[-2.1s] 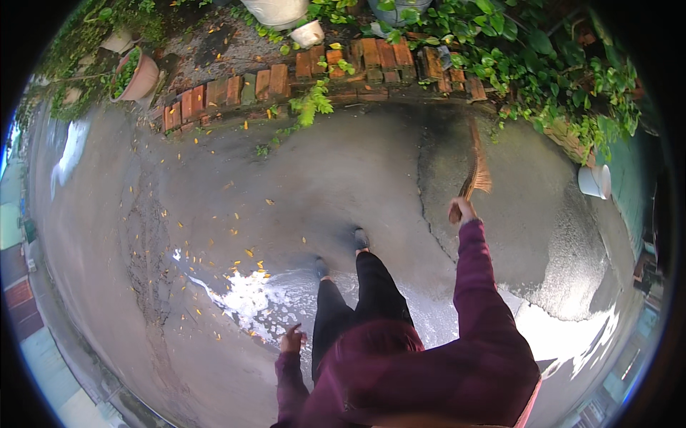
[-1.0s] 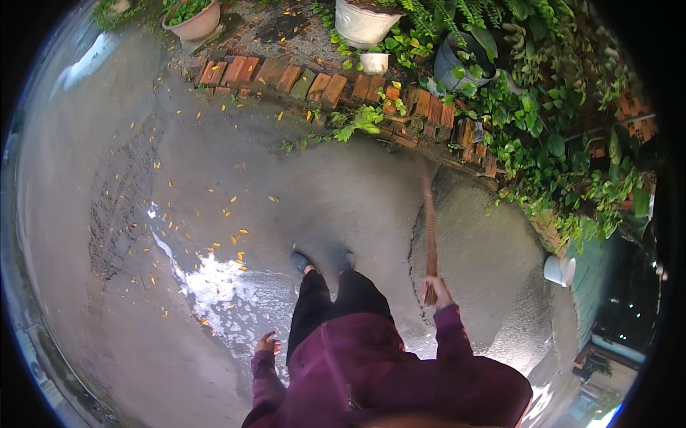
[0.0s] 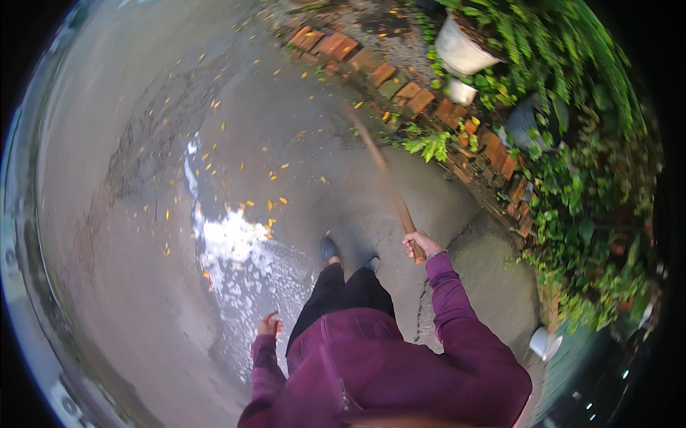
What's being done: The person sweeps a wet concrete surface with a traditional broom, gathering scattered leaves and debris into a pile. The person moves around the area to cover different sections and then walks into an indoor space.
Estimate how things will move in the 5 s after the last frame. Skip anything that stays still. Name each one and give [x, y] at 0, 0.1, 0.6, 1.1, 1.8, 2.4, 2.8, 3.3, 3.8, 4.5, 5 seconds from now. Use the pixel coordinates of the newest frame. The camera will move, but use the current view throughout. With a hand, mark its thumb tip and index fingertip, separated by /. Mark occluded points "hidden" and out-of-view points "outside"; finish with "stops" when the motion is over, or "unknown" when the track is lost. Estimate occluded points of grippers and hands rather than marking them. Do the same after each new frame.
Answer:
straw broom: [388, 184] [388, 180] [293, 223] [347, 127] [331, 93] [308, 104] [329, 73] [270, 114] [308, 64] [252, 79] [255, 42]
left hand: [276, 322]/[277, 312] [277, 320]/[278, 309] [281, 334]/[283, 325] [294, 333]/[291, 324] [260, 236]/[258, 226] [305, 286]/[304, 280] [303, 254]/[299, 246] [321, 297]/[317, 288] [255, 239]/[255, 231] [226, 212]/[226, 205] [253, 223]/[252, 219]
right hand: [403, 238]/[406, 240] [390, 238]/[393, 240] [336, 263]/[340, 262] [352, 167]/[354, 169] [377, 136]/[380, 140] [364, 132]/[367, 135] [338, 105]/[339, 107] [324, 133]/[329, 135] [312, 91]/[314, 91] [261, 103]/[263, 103] [266, 60]/[268, 61]

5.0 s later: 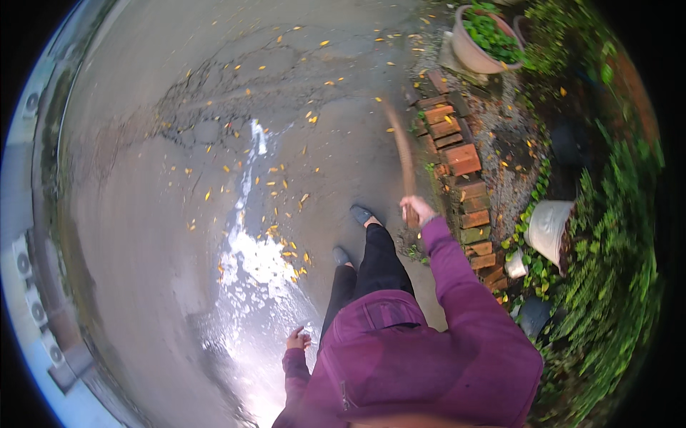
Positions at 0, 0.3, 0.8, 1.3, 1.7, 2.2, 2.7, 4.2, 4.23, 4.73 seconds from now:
straw broom: [405, 160] [346, 170] [314, 124] [304, 218] [287, 339] [380, 383] [337, 318] [299, 310] [298, 311] [297, 380]
left hand: [302, 336]/[302, 326] [312, 322]/[310, 312] [343, 327]/[340, 319] [381, 332]/[374, 328] [320, 329]/[329, 313] [384, 367]/[385, 368] [350, 301]/[356, 308] [316, 295]/[317, 296] [312, 296]/[313, 297] [311, 376]/[315, 373]
right hand: [401, 202]/[402, 203] [349, 217]/[351, 217] [366, 157]/[371, 155] [341, 235]/[343, 230] [346, 320]/[348, 318] [359, 367]/[358, 360] [354, 258]/[353, 254] [363, 232]/[362, 230] [364, 234]/[363, 231] [343, 219]/[342, 217]

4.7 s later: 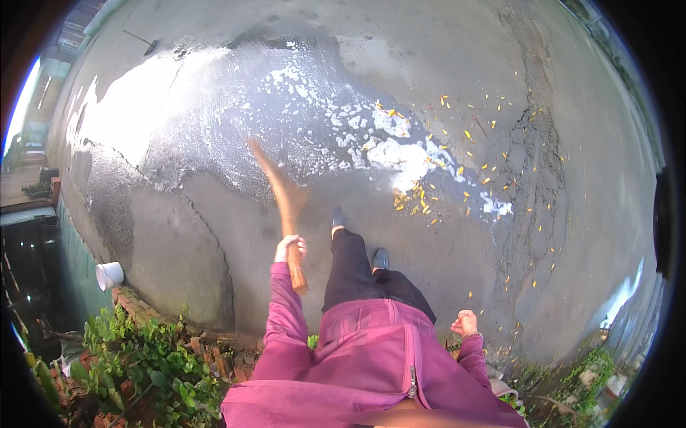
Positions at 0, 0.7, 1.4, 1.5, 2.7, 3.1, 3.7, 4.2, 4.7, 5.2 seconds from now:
straw broom: [286, 209] [373, 172] [302, 94] [311, 98] [349, 39] [424, 102] [442, 52] [445, 52] [470, 76] outside
left hand: [295, 235]/[296, 239] [379, 229]/[364, 211] [308, 124]/[303, 118] [316, 124]/[310, 118] [345, 60]/[342, 61] [397, 126]/[397, 112] [410, 52]/[414, 53] [425, 63]/[426, 53] [443, 60]/[447, 71] [423, 4]/[420, 2]
right hand: [460, 314]/[460, 313] [424, 306]/[425, 304] [411, 294]/[412, 293] [403, 303]/[404, 303] [442, 198]/[441, 198] [439, 202]/[439, 204] [440, 172]/[441, 174] [385, 128]/[383, 132] [409, 116]/[406, 120] [448, 114]/[447, 117]

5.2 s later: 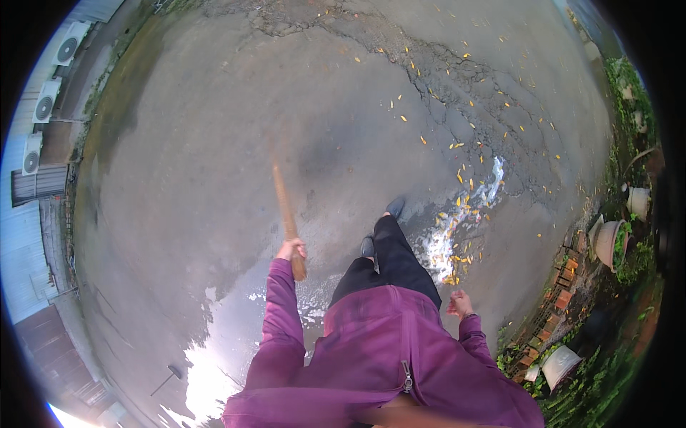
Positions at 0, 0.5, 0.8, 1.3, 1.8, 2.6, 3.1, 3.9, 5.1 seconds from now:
straw broom: [285, 209] [358, 144] [427, 161] [458, 153] [321, 57] [398, 43] [285, 63] [407, 32] [448, 71]
left hand: [302, 241]/[297, 243] [385, 183]/[369, 175] [420, 210]/[413, 188] [429, 177]/[427, 176] [333, 77]/[333, 76] [375, 66]/[369, 67] [295, 70]/[294, 75] [399, 46]/[395, 47] [451, 93]/[441, 87]
right hand: [453, 294]/[453, 293] [483, 281]/[483, 279] [475, 291]/[474, 293] [458, 286]/[457, 287] [479, 213]/[478, 211] [480, 177]/[480, 180] [489, 190]/[488, 195] [523, 185]/[521, 187] [510, 177]/[508, 176]

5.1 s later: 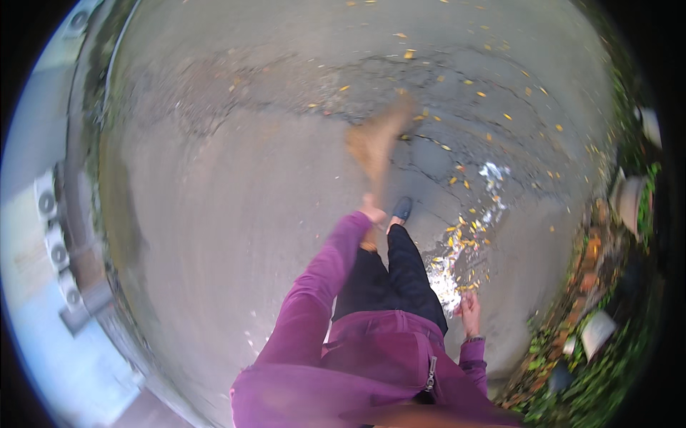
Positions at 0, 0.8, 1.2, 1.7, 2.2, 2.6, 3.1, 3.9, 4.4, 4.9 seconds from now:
straw broom: [375, 169] [392, 194] [404, 214] [450, 300] [376, 354] [339, 402] [361, 416] outside outside outside
left hand: [382, 217]/[373, 199] [423, 168]/[428, 164] [466, 192]/[465, 194] [449, 271]/[442, 264] [364, 339]/[366, 331] [330, 390]/[330, 387] [354, 406]/[355, 404] outside outside outside
right hand: [464, 300]/[463, 296] [478, 290]/[474, 287] [303, 333]/[301, 332] [315, 316]/[315, 310] [270, 304]/[271, 299] [257, 327]/[259, 326] [268, 355]/[268, 356] [288, 348]/[287, 344] [299, 420]/[299, 420] outside

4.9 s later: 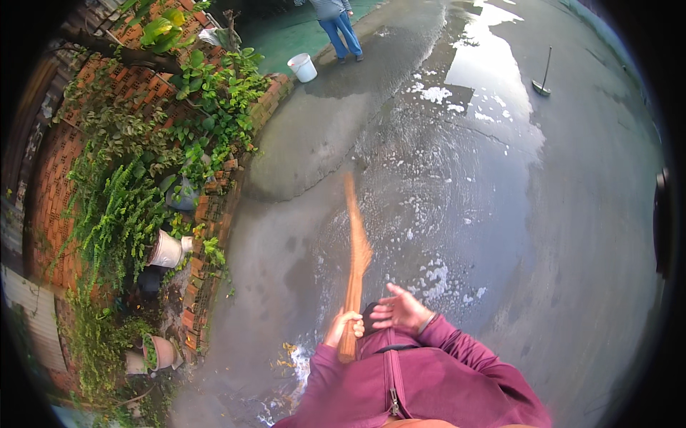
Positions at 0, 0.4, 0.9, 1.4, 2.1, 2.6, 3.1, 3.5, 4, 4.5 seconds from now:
straw broom: [356, 273] [412, 243] [370, 190] [294, 200] [278, 202] [314, 128] [391, 127] [399, 132] [370, 126] [381, 122]
left hand: [358, 316]/[355, 318] [390, 280]/[394, 269] [349, 217]/[356, 213] [288, 208]/[285, 212] [272, 207]/[276, 207] [318, 145]/[319, 149] [305, 172]/[303, 174] [305, 205]/[303, 207] [304, 218]/[301, 218] [309, 206]/[307, 206]
right hand: [391, 288]/[379, 305] [396, 253]/[396, 255] [368, 200]/[356, 209] [420, 226]/[421, 228] [405, 171]/[404, 173] [317, 138]/[310, 153] [394, 130]/[395, 131] [400, 137]/[401, 139] [380, 129]/[381, 129] [387, 126]/[388, 128]

